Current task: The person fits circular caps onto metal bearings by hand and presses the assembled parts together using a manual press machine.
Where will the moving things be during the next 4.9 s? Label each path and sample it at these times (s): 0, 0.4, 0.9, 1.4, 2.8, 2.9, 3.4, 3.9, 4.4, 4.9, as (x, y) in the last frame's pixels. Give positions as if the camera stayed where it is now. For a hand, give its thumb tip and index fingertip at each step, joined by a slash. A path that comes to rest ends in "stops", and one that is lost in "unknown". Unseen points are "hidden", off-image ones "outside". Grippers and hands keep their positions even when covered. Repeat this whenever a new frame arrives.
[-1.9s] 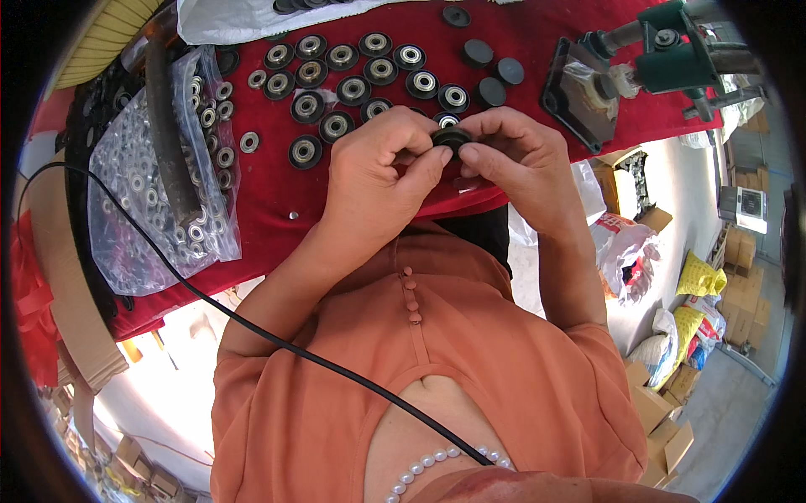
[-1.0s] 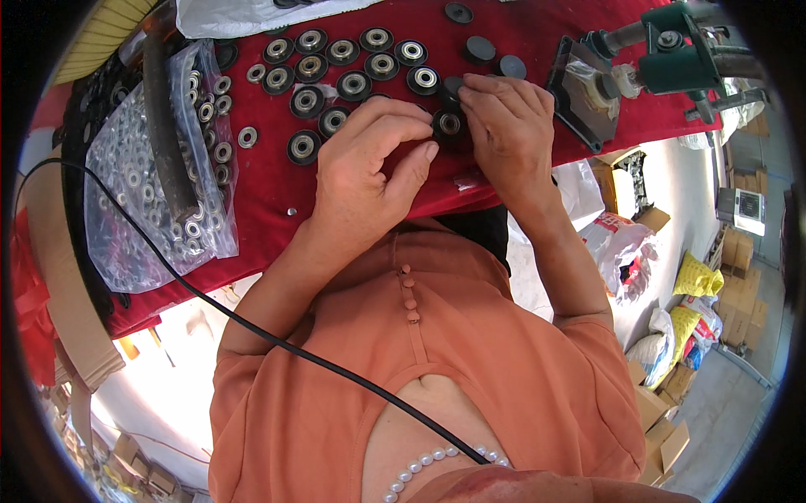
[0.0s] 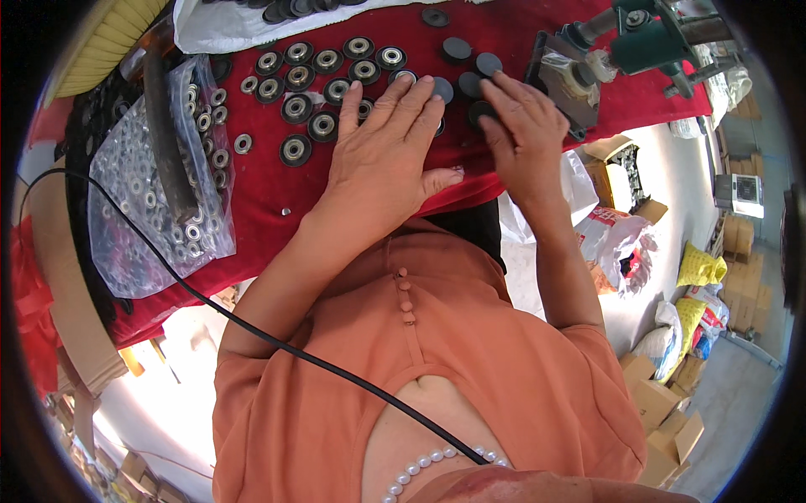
black capped bearing wheel: (481, 114) hidden hidden hidden (519, 99) stops
black capped bearing wheel: (441, 91) (455, 89) (466, 78) hidden (479, 78) (479, 78) (479, 78) (479, 78) hidden hidden
left hand: (449, 170)/(434, 104) (468, 172)/(448, 94) (457, 169)/(443, 95) (456, 189)/(455, 120) (427, 151)/(428, 135) (427, 151)/(428, 135) (432, 163)/(442, 136) (425, 173)/(440, 135) (448, 176)/(449, 143) (429, 147)/(423, 138)
right hand: (488, 118)/(484, 83) (478, 98)/(465, 71) (475, 71)/(464, 40) (440, 30)/(435, 12) (469, 141)/(462, 121) (472, 144)/(461, 126) (466, 160)/(455, 136) (459, 173)/(453, 138) (358, 1)/outside (436, 68)/(439, 52)

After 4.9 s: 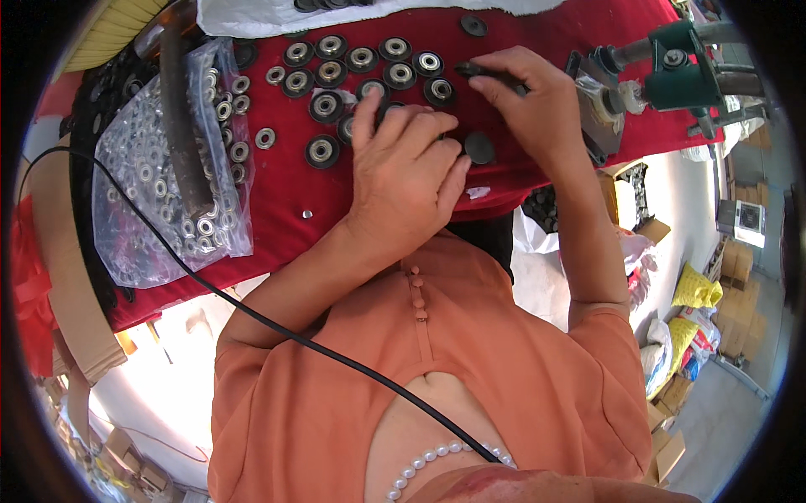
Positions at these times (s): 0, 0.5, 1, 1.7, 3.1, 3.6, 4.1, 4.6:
black round cap: (470, 69) (439, 88) (439, 83) (444, 90) hidden (443, 91) (443, 90) (452, 94)
black round cap: hidden hidden hidden hidden (423, 33) (450, 40) (447, 43) (429, 59)
left hand: (458, 161)/(453, 152) (451, 159)/(446, 152) (459, 159)/(441, 111) (466, 168)/(449, 114) unknown
right hand: (472, 80)/(477, 64) (460, 109)/(449, 90) (462, 125)/(447, 92) outside (420, 38)/(411, 19) (453, 50)/(444, 25) (449, 52)/(441, 26) (432, 70)/(422, 40)

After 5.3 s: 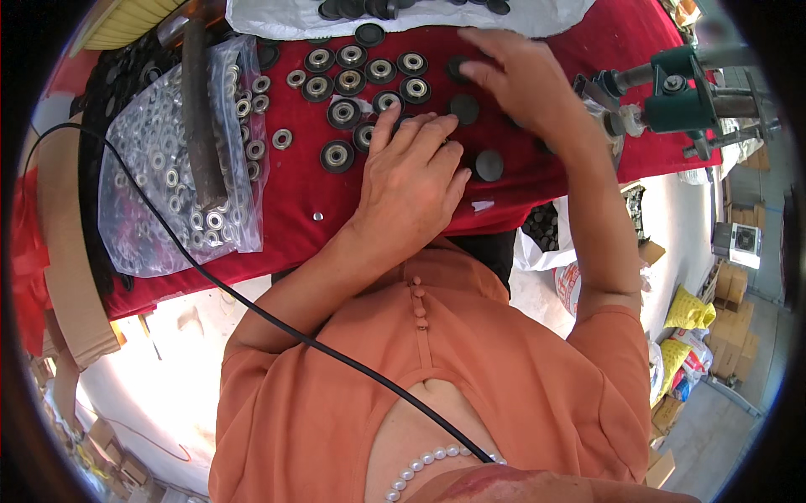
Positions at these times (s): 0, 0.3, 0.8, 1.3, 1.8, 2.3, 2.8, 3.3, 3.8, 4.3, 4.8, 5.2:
black round cap: hidden hidden hidden hidden (411, 15) (435, 39) (417, 57) (409, 63) hidden hidden hidden (426, 57)
black round cap: (369, 35) (369, 35) (369, 35) (369, 35) (369, 35) (369, 35) (369, 35) (369, 35) (369, 35) (373, 28) (414, 90) (418, 87)
left hand: (458, 175)/(456, 150) (457, 177)/(456, 152) (455, 174)/(454, 152) (457, 174)/(455, 152) (455, 175)/(454, 153) (458, 173)/(456, 153) (458, 172)/(456, 152) (458, 171)/(458, 152) (457, 174)/(456, 154) (455, 171)/(454, 165) (432, 147)/(427, 149) (438, 157)/(428, 119)
right hand: (464, 71)/(462, 37) (441, 109)/(459, 64) (392, 15)/outside (418, 24)/outside (413, 27)/(413, 5) (439, 53)/(430, 28) (411, 70)/(412, 45) (405, 104)/(412, 61) (427, 82)/(426, 56) (386, 38)/(387, 31) (419, 74)/(410, 67) (444, 85)/(433, 70)

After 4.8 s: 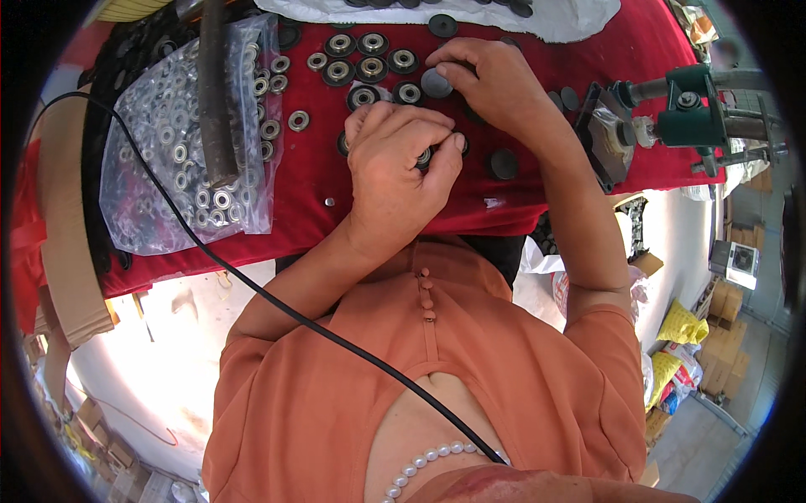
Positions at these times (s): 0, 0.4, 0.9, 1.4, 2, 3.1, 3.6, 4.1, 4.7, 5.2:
black round cap: hidden hidden hidden (485, 94) (507, 98) (507, 98) (507, 98) hidden hidden hidden
black round cap: (436, 83) (441, 80) (437, 72) (481, 67) stops
black round cap: hidden hidden hidden hidden outside (452, 138) (454, 132) (506, 105) hidden hidden
left hand: (451, 141)/(447, 142) (455, 152)/(448, 113) (465, 149)/(446, 90) (505, 193)/(490, 112) (482, 204)/(482, 140) (437, 197)/(438, 166) (450, 209)/(459, 143) (414, 202)/(413, 147) (444, 219)/(436, 158) (443, 217)/(431, 156)
right hand: (441, 67)/(432, 60) (466, 81)/(455, 65) (457, 103)/(449, 74) (500, 88)/(487, 66) outside (467, 166)/(459, 137) (458, 184)/(454, 147) (510, 124)/(507, 106) (410, 3)/outside (493, 41)/(472, 25)

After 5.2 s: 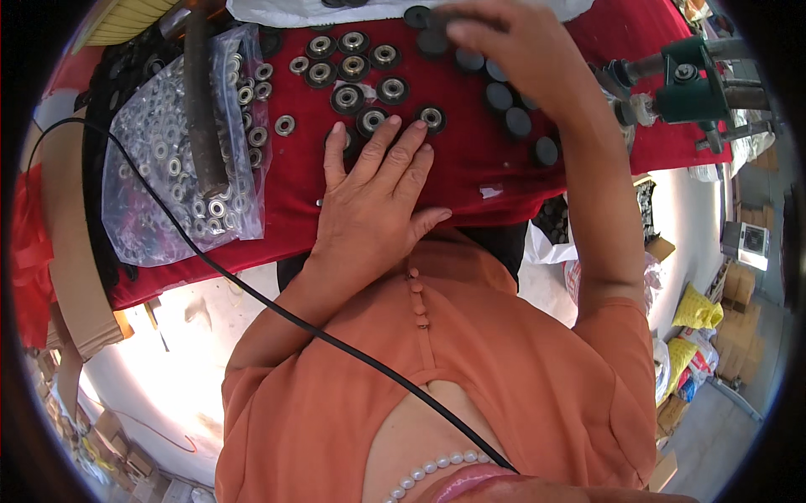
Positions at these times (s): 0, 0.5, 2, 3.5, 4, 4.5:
black round cap: (443, 21) (449, 99) (544, 149) (550, 154) hidden hidden
left hand: (440, 213)/(423, 151) (437, 211)/(422, 158) (512, 233)/(539, 169) (471, 177)/(487, 132) (396, 142)/(396, 117) (387, 128)/(387, 97)
right hand: (468, 27)/(448, 14) (447, 106)/(442, 93) (536, 182)/(548, 158) (559, 79)/(555, 58) outside (423, 51)/(425, 47)

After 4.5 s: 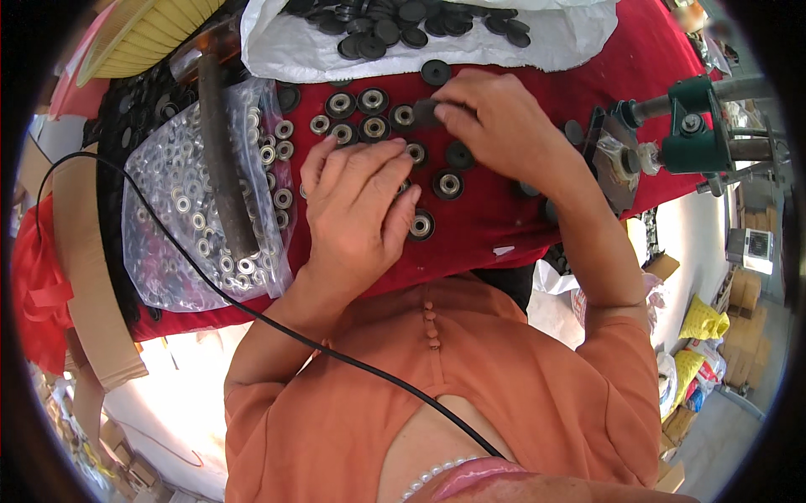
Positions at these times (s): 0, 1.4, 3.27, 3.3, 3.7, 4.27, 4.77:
black round cap: (427, 113) (463, 122) (415, 172) (414, 176) (430, 196) (422, 214) (442, 213)
black wheel with metal bearing: hidden (394, 184) (401, 172) (399, 174) (431, 212) (422, 226) (442, 225)
left hand: (406, 190)/(407, 162) (400, 183)/(396, 164) (409, 188)/(410, 165) (408, 189)/(409, 169) (428, 232)/(417, 181) (429, 246)/(414, 199) (438, 237)/(442, 186)
right hand: (440, 108)/(440, 101) (459, 135)/(463, 120) (428, 197)/(424, 151) (424, 200)/(420, 154) (434, 222)/(433, 173) (426, 228)/(425, 196) (459, 234)/(461, 211)

